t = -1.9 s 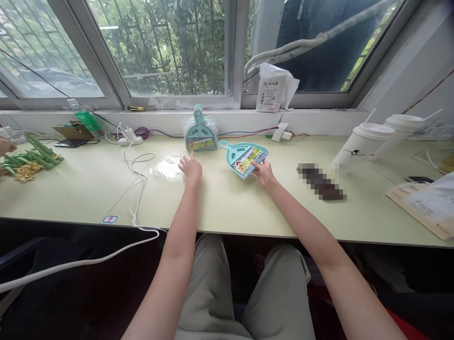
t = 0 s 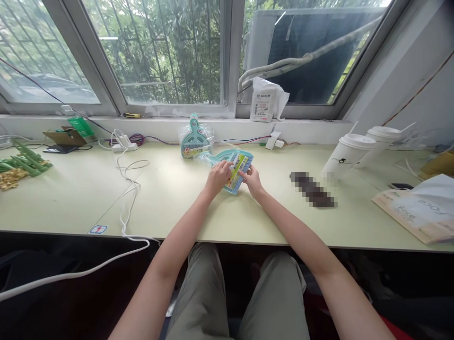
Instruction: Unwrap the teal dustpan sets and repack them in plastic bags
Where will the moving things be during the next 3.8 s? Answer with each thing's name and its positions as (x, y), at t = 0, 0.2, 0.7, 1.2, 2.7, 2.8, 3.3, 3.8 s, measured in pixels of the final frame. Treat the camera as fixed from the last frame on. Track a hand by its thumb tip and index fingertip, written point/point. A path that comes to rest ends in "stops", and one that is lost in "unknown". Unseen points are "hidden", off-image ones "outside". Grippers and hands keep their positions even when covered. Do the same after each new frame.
teal dustpan and brush set: (234, 166) (240, 157) (249, 153) (242, 154) (243, 154) (241, 154) (227, 156) (236, 163)
colorful paper label card: (237, 173) (244, 164) (251, 161) (244, 164) (244, 161) (243, 161) (228, 161) (238, 170)
clear plastic bag: (216, 160) (229, 148) (245, 149) (242, 150) (243, 156) (242, 157) (226, 157) (235, 165)
left hand: (230, 169)/(233, 165) (231, 166)/(229, 155) (242, 168)/(242, 165) (239, 169)/(231, 163) (239, 167)/(238, 161) (238, 167)/(236, 161) (220, 166)/(219, 161) (231, 176)/(231, 174)
right hand: (238, 170)/(242, 165) (245, 165)/(250, 161) (253, 163)/(258, 159) (256, 160)/(257, 158) (249, 162)/(253, 160) (250, 160)/(252, 159) (249, 170)/(244, 163) (252, 166)/(252, 164)

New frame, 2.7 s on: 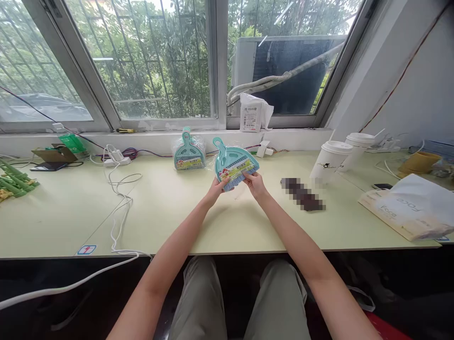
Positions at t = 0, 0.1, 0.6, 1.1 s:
teal dustpan and brush set: (234, 164) (233, 164) (220, 166) (229, 173)
colorful paper label card: (236, 171) (235, 171) (221, 172) (231, 179)
clear plastic bag: (234, 166) (233, 167) (218, 167) (228, 175)
left hand: (231, 177)/(230, 171) (230, 177)/(228, 171) (213, 176)/(212, 171) (224, 186)/(225, 184)

